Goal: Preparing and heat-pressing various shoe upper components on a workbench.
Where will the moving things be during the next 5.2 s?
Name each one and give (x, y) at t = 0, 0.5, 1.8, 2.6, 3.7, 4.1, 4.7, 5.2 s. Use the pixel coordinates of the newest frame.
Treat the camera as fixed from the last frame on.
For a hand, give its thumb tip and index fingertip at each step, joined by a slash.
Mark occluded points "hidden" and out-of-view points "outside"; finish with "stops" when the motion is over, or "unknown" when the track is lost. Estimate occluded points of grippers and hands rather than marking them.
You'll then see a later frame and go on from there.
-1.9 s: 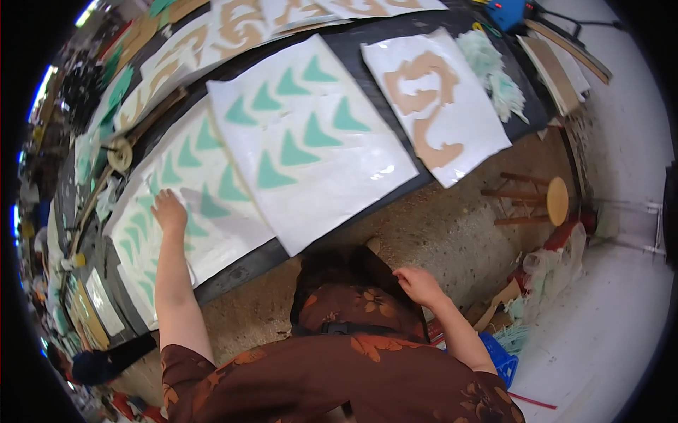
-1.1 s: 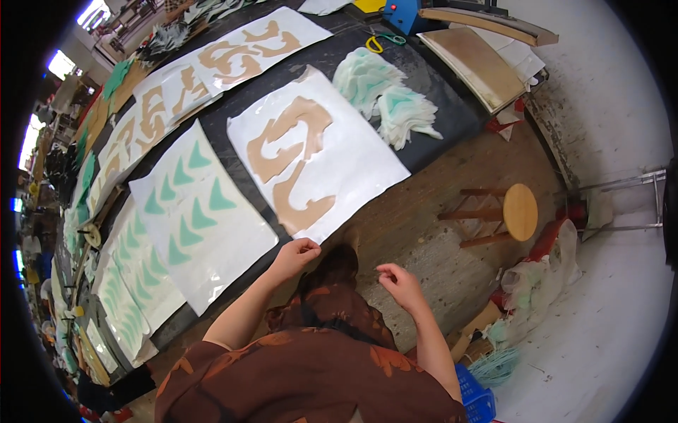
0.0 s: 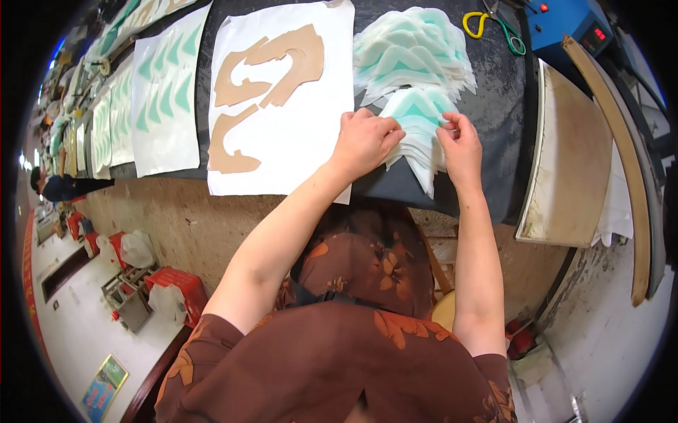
white mesh toe piece with green chevron: (417, 110) (411, 113) (438, 133) (558, 124) (562, 98) stops
left hand: (400, 135)/(399, 133) (378, 146)/(372, 142) (400, 134)/(405, 117) (480, 194)/(487, 177) (428, 199)/(432, 189) (426, 193)/(429, 184) (387, 153)/(385, 141) (392, 146)/(386, 114)
right hand: (440, 131)/(446, 118) (434, 125)/(439, 110) (471, 128)/(472, 123) (580, 131)/(581, 124) (560, 114)/(561, 100) (559, 115)/(561, 101) (562, 119)/(570, 99) (430, 132)/(435, 122)

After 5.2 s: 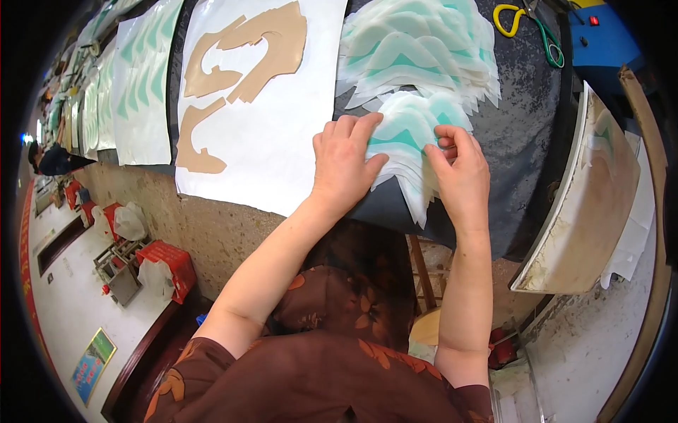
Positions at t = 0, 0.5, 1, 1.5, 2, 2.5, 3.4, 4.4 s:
white mesh toe piece with green chevron: (404, 135) (414, 149) (582, 205) (587, 177) (587, 172) (594, 177) stops
white mesh toe piece with green chevron: hidden hidden (406, 125) (406, 125) (406, 125) (406, 125) (404, 141) (576, 230)
left hand: (382, 159)/(378, 119) (378, 171)/(370, 106) (354, 180)/(356, 150) unknown
right hand: (431, 150)/(439, 135) (438, 165)/(445, 160) (596, 216)/(596, 209) (596, 180)/(599, 175) (597, 177)/(601, 172) (596, 192)/(606, 181) (435, 148)/(441, 141) (586, 237)/(584, 235)

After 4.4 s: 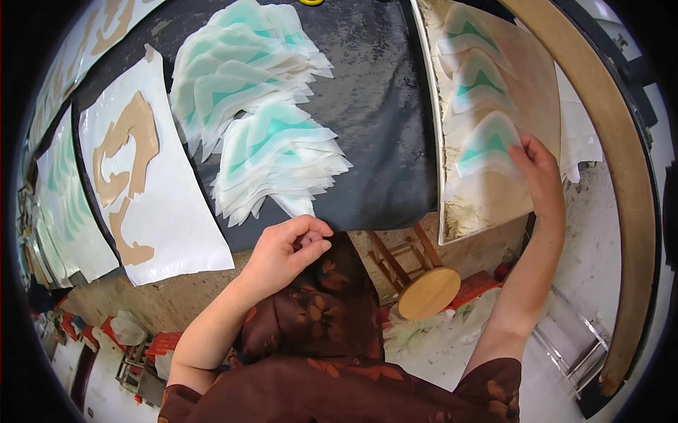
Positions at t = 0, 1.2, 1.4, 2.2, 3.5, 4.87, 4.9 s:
white mesh toe piece with green chevron: (278, 127) (278, 127) (278, 127) (280, 130) (490, 192) (480, 185) (478, 184)
left hand: (327, 246)/(325, 236) (303, 236)/(304, 222) (290, 226)/(290, 214) (261, 166)/(241, 137) (313, 251)/(313, 239) (320, 255)/(314, 245) (320, 255)/(314, 245)
right hand: (511, 147)/(509, 146) (505, 131)/(510, 124) (504, 134)/(502, 124) (307, 113)/(312, 105) (520, 190)/(516, 184) (485, 184)/(489, 168) (484, 183)/(489, 168)

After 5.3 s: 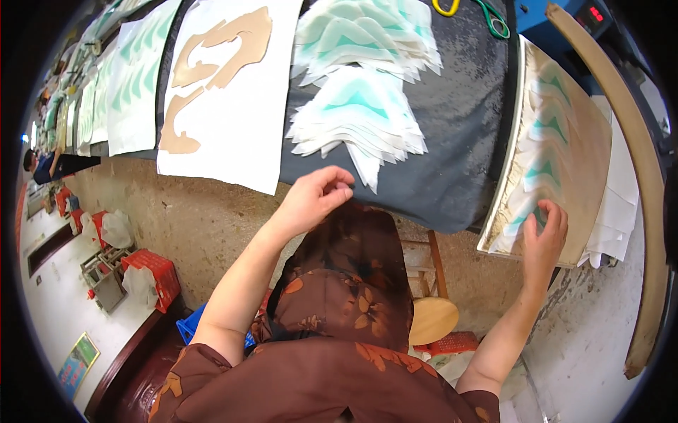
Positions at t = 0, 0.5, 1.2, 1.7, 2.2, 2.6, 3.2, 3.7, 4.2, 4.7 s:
white mesh toe piece with green chevron: (357, 98) (357, 98) (352, 98) (387, 117) (621, 170) (605, 135) (593, 124) hidden hidden hidden
left hand: (349, 193)/(349, 184) (342, 119)/(332, 94) (337, 118)/(333, 88) (361, 132)/(360, 132) (399, 226)/(399, 221) (374, 241)/(371, 235) (371, 235)/(369, 228) (336, 161)/(328, 142) (339, 122)/(324, 93) (338, 121)/(329, 100)
right hand: (536, 218)/(544, 203) (386, 110)/(393, 94) (381, 100)/(386, 95) (425, 124)/(426, 122) (633, 187)/(630, 180) (614, 144)/(612, 144) (603, 136)/(601, 128) (560, 167)/(559, 149) (373, 113)/(381, 103) (372, 111)/(380, 101)

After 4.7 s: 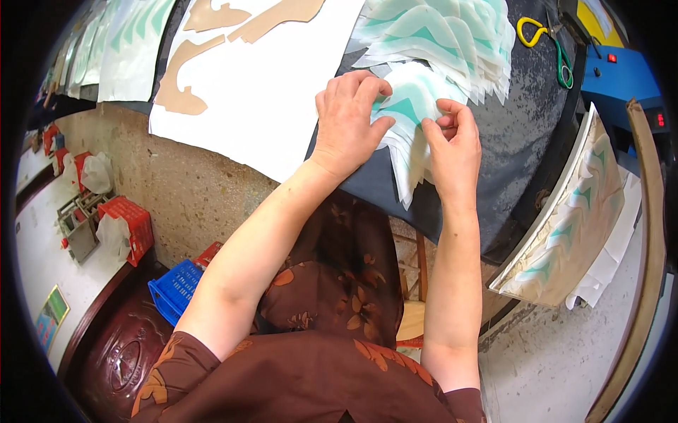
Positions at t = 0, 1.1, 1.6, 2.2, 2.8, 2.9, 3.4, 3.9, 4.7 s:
white mesh toe piece with green chevron: (406, 105) (402, 98) (402, 100) (402, 110) (469, 165) (520, 210) (604, 228) (598, 223) (597, 224)
left hand: (386, 119)/(387, 94) (393, 118)/(388, 79) (394, 118)/(392, 82) (390, 120)/(385, 92) (449, 158)/(444, 123) (479, 223)/(481, 169) (433, 265)/(438, 250) (419, 257)/(420, 243) (411, 250)/(412, 238)
right hand: (430, 123)/(438, 112) (424, 85)/(426, 85) (418, 94)/(427, 89) (425, 129)/(428, 121) (502, 181)/(497, 176) (542, 220)/(540, 211) (611, 247)/(608, 242) (605, 234)/(602, 232) (603, 233)/(603, 232)

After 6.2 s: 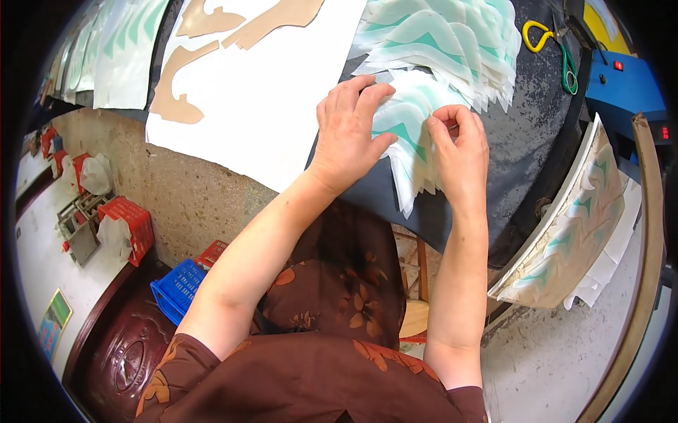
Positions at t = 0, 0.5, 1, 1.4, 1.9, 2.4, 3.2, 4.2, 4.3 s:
white mesh toe piece with green chevron: (408, 118) (409, 130) (411, 130) (407, 136) (413, 131) (429, 132) (436, 142) (467, 171) (472, 178)
left hand: (388, 138)/(389, 89) (387, 138)/(385, 105) (401, 110)/(397, 108) (393, 103)/(397, 108) (375, 152)/(385, 119) (379, 179)/(413, 99) (421, 153)/(423, 134) (447, 191)/(461, 152) (450, 202)/(465, 158)
right hand: (435, 123)/(440, 120) (441, 126)/(442, 126) (436, 127)/(444, 124) (445, 118)/(448, 119) (454, 108)/(457, 103) (409, 171)/(417, 155) (444, 158)/(449, 150) (495, 218)/(514, 191) (510, 218)/(529, 191)

